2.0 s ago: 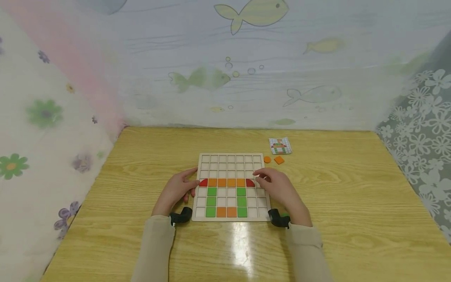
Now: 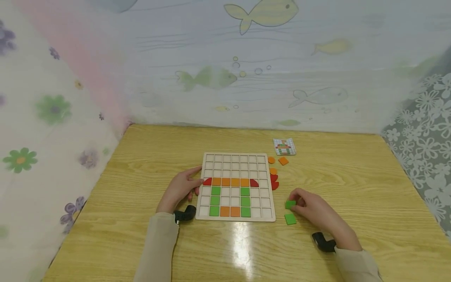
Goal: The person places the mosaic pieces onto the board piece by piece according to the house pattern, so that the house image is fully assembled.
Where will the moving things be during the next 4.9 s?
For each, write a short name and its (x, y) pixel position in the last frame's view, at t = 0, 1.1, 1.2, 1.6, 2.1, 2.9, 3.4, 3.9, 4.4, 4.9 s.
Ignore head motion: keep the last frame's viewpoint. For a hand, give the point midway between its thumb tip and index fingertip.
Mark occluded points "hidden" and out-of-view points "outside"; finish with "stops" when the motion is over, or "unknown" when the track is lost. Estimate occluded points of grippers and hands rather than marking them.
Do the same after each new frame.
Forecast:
green square tile: (290, 204) (239, 182) (236, 180) (228, 176) stops
right hand: (287, 203) (236, 180) (233, 178) (226, 174) (227, 175) (244, 183) (271, 204) (289, 222) (292, 226) (289, 219)

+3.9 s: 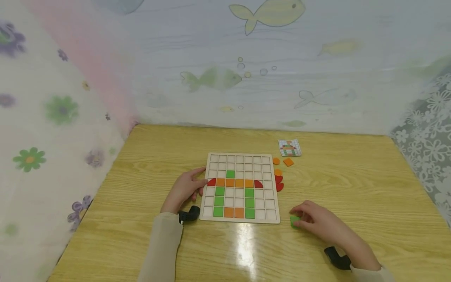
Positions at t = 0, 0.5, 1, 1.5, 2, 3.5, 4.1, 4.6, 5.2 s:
green square tile: (295, 221) (295, 222) (292, 217) (273, 193) (248, 174) (239, 175) stops
right hand: (288, 219) (291, 223) (289, 217) (270, 193) (244, 172) (244, 168) (264, 174) (275, 180) (277, 181)

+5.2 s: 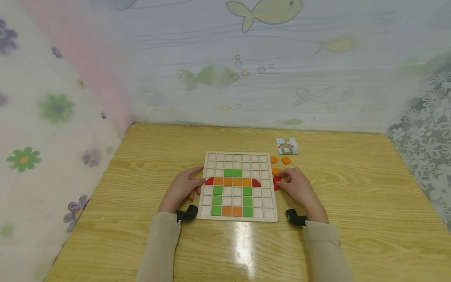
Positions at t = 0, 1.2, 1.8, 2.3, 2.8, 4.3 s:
red quarter-circle tile: (277, 179) (276, 176) (265, 173) (244, 174) (225, 170) (220, 173)
right hand: (275, 179) (275, 175) (261, 171) (242, 172) (223, 168) (221, 167)

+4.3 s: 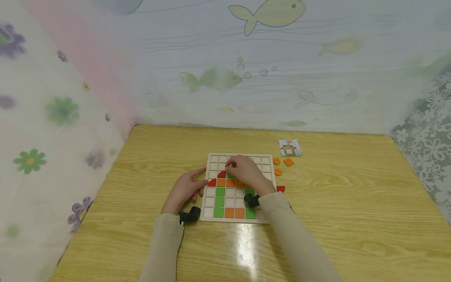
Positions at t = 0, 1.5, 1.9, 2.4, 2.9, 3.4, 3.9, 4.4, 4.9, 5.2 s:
red quarter-circle tile: (281, 189) (281, 189) (282, 189) (281, 186) (269, 177) (252, 172) (248, 174) stops
right hand: (224, 168) (276, 188) (277, 191) (276, 184) (262, 173) (247, 170) (244, 173) (244, 174) (251, 166) (264, 161)

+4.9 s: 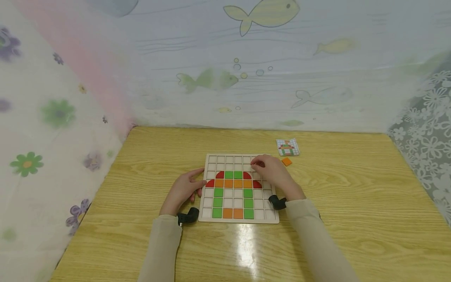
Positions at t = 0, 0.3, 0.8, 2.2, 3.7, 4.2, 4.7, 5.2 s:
orange square tile: (287, 161) hidden hidden (277, 156) (238, 165) stops
right hand: (249, 166) (262, 161) (277, 157) (272, 156) (237, 163) (236, 164) (235, 162) (247, 161)

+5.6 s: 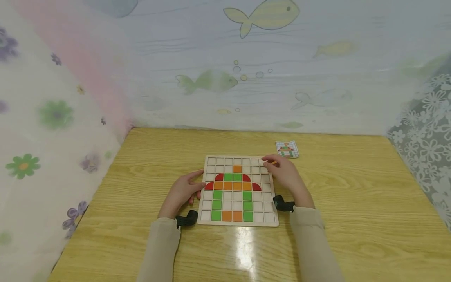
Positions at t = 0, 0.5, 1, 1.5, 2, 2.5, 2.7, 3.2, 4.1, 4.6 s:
orange round tile: hidden hidden (276, 172) (276, 172) (266, 167) (252, 164) (248, 163) (239, 159) stops
right hand: (261, 161) (271, 167) (273, 173) (272, 172) (262, 166) (249, 163) (244, 162) (235, 159) (235, 159) (249, 156)

